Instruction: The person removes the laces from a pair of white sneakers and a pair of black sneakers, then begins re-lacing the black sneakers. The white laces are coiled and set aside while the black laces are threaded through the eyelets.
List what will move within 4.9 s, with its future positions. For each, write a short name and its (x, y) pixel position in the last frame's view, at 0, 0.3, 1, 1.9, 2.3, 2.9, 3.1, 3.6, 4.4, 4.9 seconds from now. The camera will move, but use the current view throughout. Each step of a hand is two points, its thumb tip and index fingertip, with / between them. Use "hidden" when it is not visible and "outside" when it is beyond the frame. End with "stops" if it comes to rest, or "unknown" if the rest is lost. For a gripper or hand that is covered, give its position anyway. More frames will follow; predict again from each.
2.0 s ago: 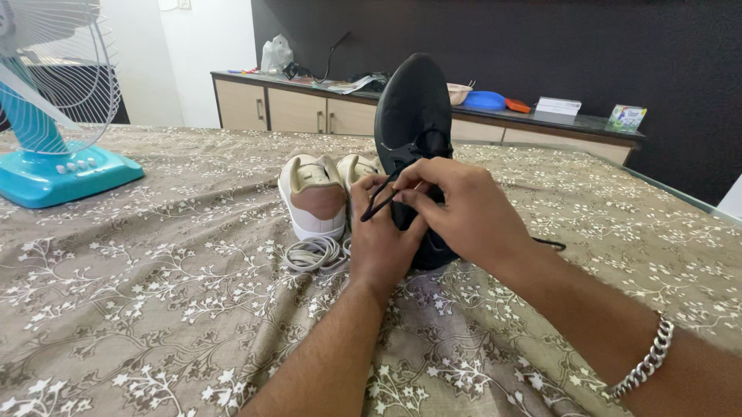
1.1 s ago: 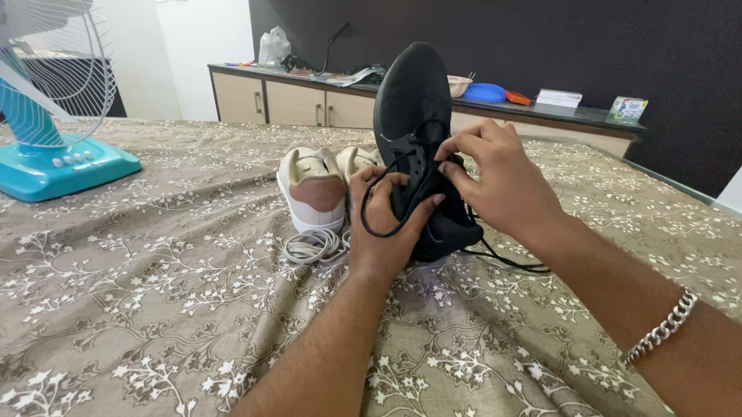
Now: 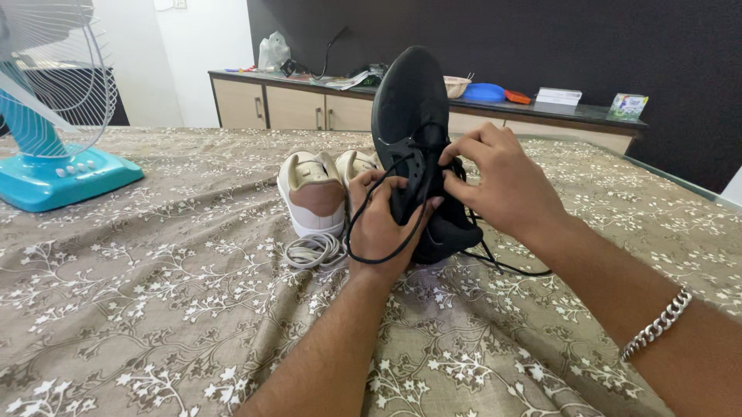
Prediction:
black shoelace: (427, 188) (425, 187) (392, 190) (419, 186) (403, 200) (430, 188) (430, 190) (420, 194) (441, 193) (421, 194)
right hand: (447, 182)/(448, 163) (443, 175)/(446, 161) (416, 187)/(415, 176) (437, 176)/(441, 163) (415, 191)/(415, 176) (450, 183)/(451, 167) (447, 179)/(450, 168) (426, 183)/(425, 170) (446, 185)/(448, 165) (423, 185)/(425, 177)

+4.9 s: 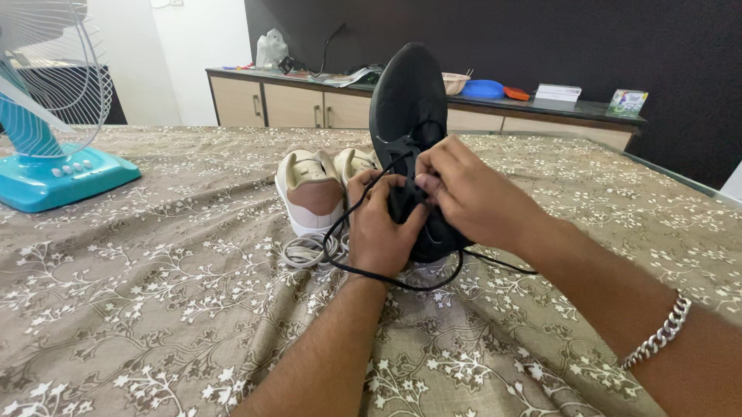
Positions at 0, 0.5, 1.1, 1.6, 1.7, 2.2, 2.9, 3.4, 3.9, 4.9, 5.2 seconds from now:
black shoelace: (417, 191) (398, 280) (417, 151) (409, 154) (409, 155) (408, 152) (414, 153) (433, 148) stops
right hand: (419, 182)/(421, 174) (393, 234)/(438, 231) (438, 156)/(441, 147) (428, 159)/(425, 145) (427, 162)/(424, 144) (429, 171)/(433, 163) (429, 168)/(436, 158) (473, 149)/(465, 157) (433, 158)/(436, 133) (470, 143)/(467, 149) (442, 153)/(446, 135)

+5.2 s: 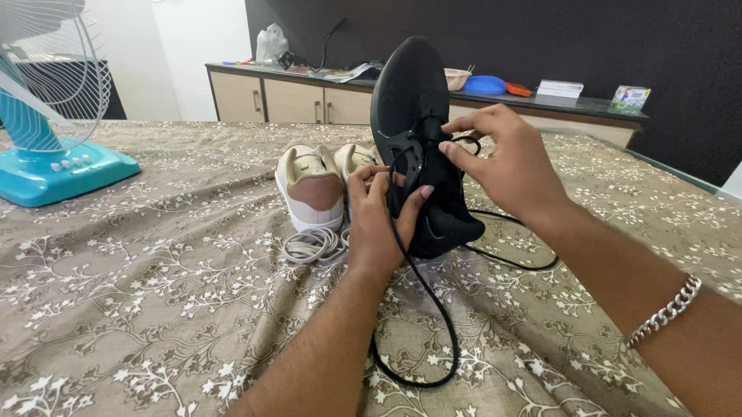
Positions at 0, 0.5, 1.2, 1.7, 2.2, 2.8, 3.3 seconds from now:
right hand: (444, 148)/(448, 131) (453, 143)/(453, 143) (438, 154)/(440, 141) (461, 135)/(464, 130) (442, 153)/(447, 134) (457, 138)/(462, 147) (450, 145)/(452, 129)

